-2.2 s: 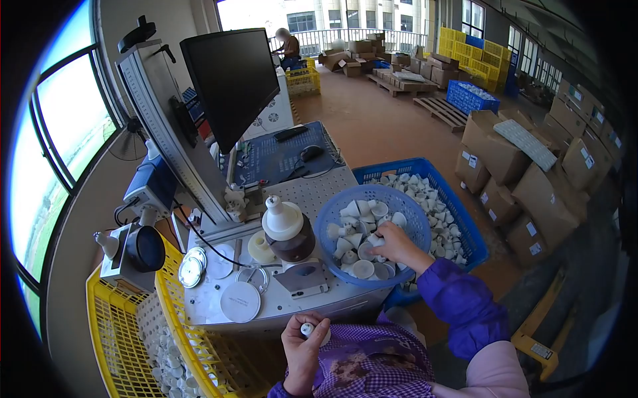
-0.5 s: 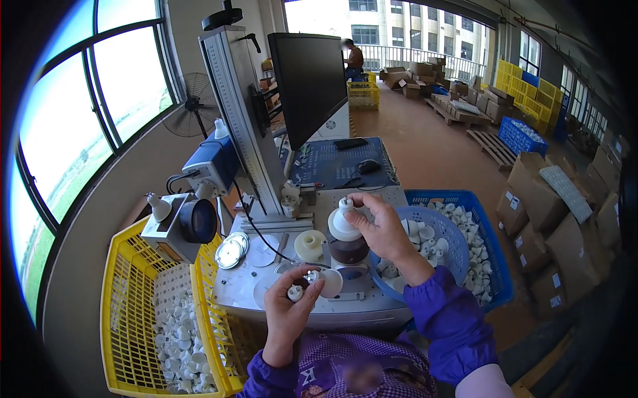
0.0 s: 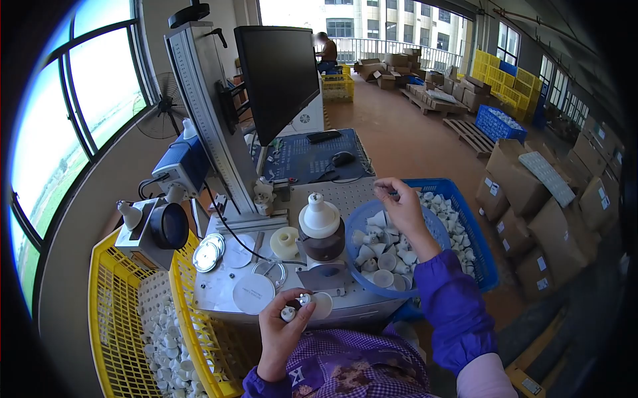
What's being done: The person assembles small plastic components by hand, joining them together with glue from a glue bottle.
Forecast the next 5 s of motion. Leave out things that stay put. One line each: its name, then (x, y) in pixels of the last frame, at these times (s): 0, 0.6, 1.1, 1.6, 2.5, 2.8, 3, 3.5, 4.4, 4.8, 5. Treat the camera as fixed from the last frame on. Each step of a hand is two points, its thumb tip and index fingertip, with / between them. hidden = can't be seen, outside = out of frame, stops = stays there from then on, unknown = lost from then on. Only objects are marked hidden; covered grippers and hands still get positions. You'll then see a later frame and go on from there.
white plastic lamp cup: (289, 314) (316, 330) (329, 332) (323, 322) (185, 282) (156, 326) (159, 345) hidden hidden hidden hidden
white plastic lamp cup: (316, 303) (343, 321) (356, 323) (354, 311) (203, 255) (162, 305) (163, 327) hidden hidden hidden hidden
white plastic lamp cup: hidden (379, 229) (387, 242) (388, 256) (317, 213) stops
white plastic lamp cup: hidden hidden hidden hidden hidden hidden hidden hidden (385, 248) (397, 247) (389, 235)
left hand: (314, 303)/(308, 293) (341, 322)/(336, 311) (354, 325)/(348, 313) (350, 312)/(342, 298) (184, 259)/(188, 248) (149, 308)/(154, 304) (151, 330)/(155, 329) (162, 340)/(159, 339) (259, 328)/(251, 318) (319, 295)/(308, 279) (318, 224)/(298, 200)
right hand: (371, 197)/(372, 185) (381, 232)/(381, 224) (386, 240)/(382, 232) (387, 252)/(385, 243) (312, 211)/(315, 198) (310, 213)/(316, 199) (311, 211)/(319, 198) (387, 220)/(387, 208) (391, 249)/(393, 239) (401, 239)/(400, 235) (392, 231)/(387, 224)

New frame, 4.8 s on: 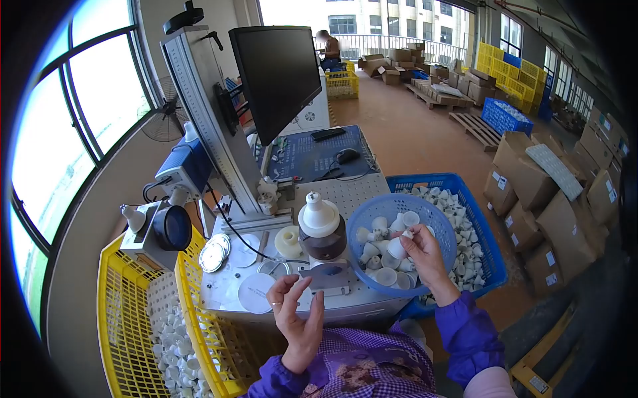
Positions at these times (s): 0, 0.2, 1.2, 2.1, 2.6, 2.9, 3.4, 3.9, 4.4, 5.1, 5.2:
white plastic lamp cup: (317, 211) (317, 211) (307, 276) (332, 314) (343, 321) (347, 323) (345, 325) (344, 322) (330, 219) (265, 283) (271, 286)
white plastic lamp cup: (401, 245) (392, 233) (317, 213) (318, 210) (318, 210) (318, 210) (318, 210) (318, 210) (314, 205) (272, 270) (279, 274)
white plastic lamp cup: hidden hidden hidden hidden hidden hidden (357, 237) (373, 227) (381, 211) (314, 211) (316, 212)
left hand: (320, 294)/(308, 279) (317, 223)/(295, 200) (312, 276)/(302, 262) (335, 313)/(329, 302) (347, 320)/(341, 310) (349, 322)/(343, 312) (349, 324)/(345, 316) (345, 320)/(339, 309) (338, 215)/(327, 203) (243, 278)/(254, 269) (246, 280)/(261, 274)
right hand: (403, 237)/(403, 233) (394, 229)/(389, 222) (302, 210)/(317, 201) (394, 219)/(396, 214) (371, 241)/(374, 233) (371, 245)/(376, 239) (356, 239)/(358, 228) (375, 222)/(382, 219) (384, 200)/(392, 198) (304, 209)/(318, 195) (304, 211)/(317, 196)

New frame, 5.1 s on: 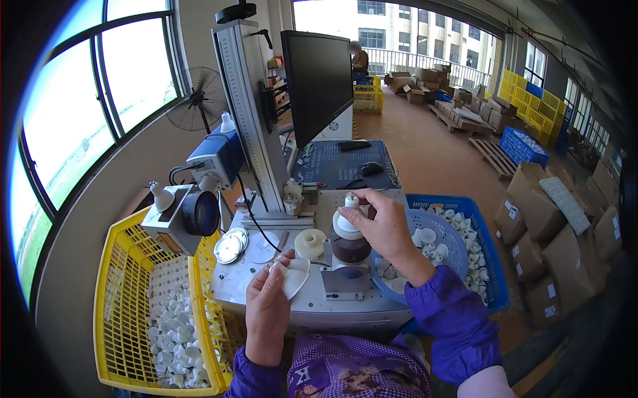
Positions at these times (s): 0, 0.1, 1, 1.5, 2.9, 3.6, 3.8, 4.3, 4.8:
white plastic lamp cup: (292, 278) (295, 281) (304, 286) (301, 289) (304, 305) (338, 209) (313, 215) (230, 280) (189, 316)
white plastic lamp cup: (297, 267) (303, 271) (316, 282) (308, 286) hidden (324, 191) (301, 194) (223, 263) hidden
white plastic lamp cup: (350, 214) (351, 215) (350, 216) (352, 216) (352, 216) (355, 216) (337, 215) (253, 273) (201, 306)
white plastic lamp cup: hidden hidden hidden hidden (432, 257) (413, 254) (396, 231) (350, 215) (349, 217)
left hand: (276, 269)/(287, 262) (277, 272)/(292, 268) (303, 274)/(305, 273) (302, 276)/(303, 277) (320, 294)/(316, 292) (356, 215)/(344, 196) (336, 217)/(324, 202) (246, 274)/(238, 265) (196, 306)/(192, 302)
right hand: (342, 211)/(356, 200) (342, 213)/(354, 200) (343, 213)/(350, 201) (370, 218)/(376, 202) (427, 260)/(430, 250) (410, 258)/(412, 245) (393, 234)/(394, 221) (348, 214)/(348, 199) (347, 213)/(347, 203)

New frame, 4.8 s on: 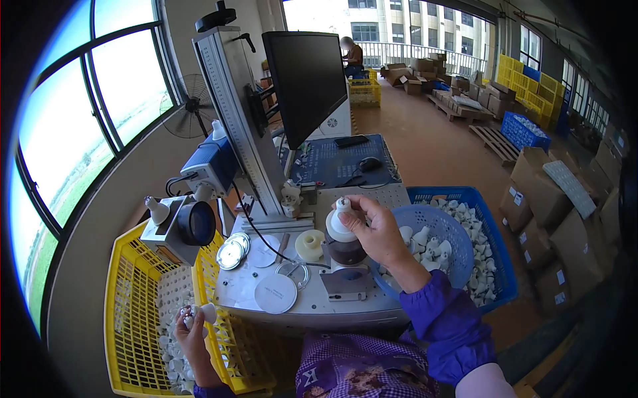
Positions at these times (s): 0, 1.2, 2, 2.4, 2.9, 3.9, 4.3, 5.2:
white plastic lamp cup: (343, 218) (343, 217) (343, 217) (344, 217) (296, 255) (316, 293) (332, 314) (344, 325)
white plastic lamp cup: hidden (431, 260) (422, 270) (404, 245) (343, 218) stops
left hand: (199, 314)/(195, 310) (220, 328)/(214, 322) (327, 316)/(325, 310) (351, 216)/(337, 199) (296, 253)/(292, 241) (317, 290)/(316, 280) (333, 309)/(332, 301) (348, 320)/(347, 314)
right hand: (339, 216)/(339, 205) (426, 262)/(433, 257) (426, 267)/(427, 259) (408, 245)/(409, 234) (340, 215)/(346, 202) (369, 217)/(377, 203) (426, 259)/(426, 246) (431, 256)/(432, 247)

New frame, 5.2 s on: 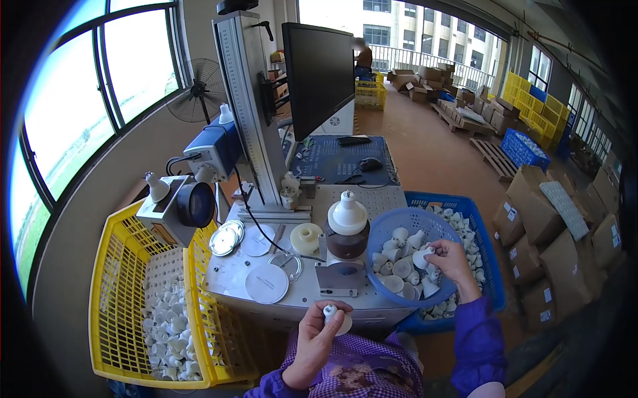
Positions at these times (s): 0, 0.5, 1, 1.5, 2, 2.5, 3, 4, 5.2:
white plastic lamp cup: (337, 319) (326, 321) (331, 207) (266, 252) (278, 281) (288, 288) (291, 307) (326, 328) (257, 263)
white plastic lamp cup: (347, 210) (347, 210) (350, 212) (296, 239) (304, 268) (314, 276) (314, 297) (351, 322) (283, 235)
white plastic lamp cup: (424, 257) (413, 261) (408, 232) (346, 212) (345, 212) (347, 213) (346, 210) (346, 210) (284, 247)
white plastic lamp cup: hidden hidden hidden hidden hidden hidden hidden (419, 258) (346, 211)
left hand: (343, 313)/(342, 308) (347, 310)/(338, 320) (349, 205)/(333, 188) (295, 237)/(288, 227) (298, 266)/(294, 256) (311, 275)/(308, 264) (316, 295)/(313, 287) (351, 320)/(348, 310) (279, 241)/(280, 233)
right hand: (425, 259)/(427, 250) (418, 264)/(420, 252) (414, 230)/(416, 220) (341, 206)/(348, 194) (342, 207)/(349, 194) (346, 207)/(342, 196) (444, 245)/(444, 239) (424, 253)/(423, 248) (344, 208)/(348, 195)

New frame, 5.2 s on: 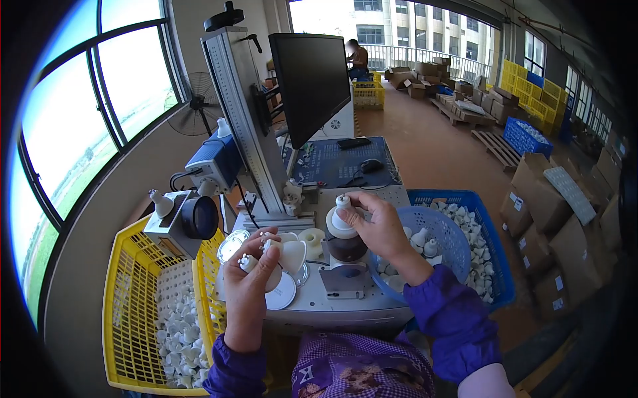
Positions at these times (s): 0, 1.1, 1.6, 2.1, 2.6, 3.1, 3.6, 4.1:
white plastic lamp cup: (259, 271) (284, 314) (303, 326) (294, 334) (167, 341) hidden hidden hidden
white plastic lamp cup: (282, 242) (307, 294) hidden hidden hidden hidden hidden hidden
white plastic lamp cup: (285, 254) (303, 304) (319, 314) (311, 322) (176, 331) hidden hidden hidden
white plastic lamp cup: (343, 215) (344, 214) (344, 214) (344, 214) (344, 214) (344, 214) (320, 214) (297, 268)
white plastic lamp cup: hidden hidden hidden (425, 236) (408, 242) (404, 240) (364, 209) (342, 216)
left hand: (276, 248)/(278, 241) (296, 299)/(298, 293) (312, 312)/(314, 306) (300, 318)/(304, 314) (170, 329)/(167, 327) (285, 273)/(277, 261) (327, 212)/(320, 204) (294, 263)/(293, 254)
right hand: (340, 213)/(344, 199) (376, 205)/(378, 188) (432, 248)/(436, 237) (430, 237)/(430, 229) (411, 238)/(410, 231) (407, 237)/(404, 226) (367, 208)/(366, 195) (340, 211)/(340, 200)

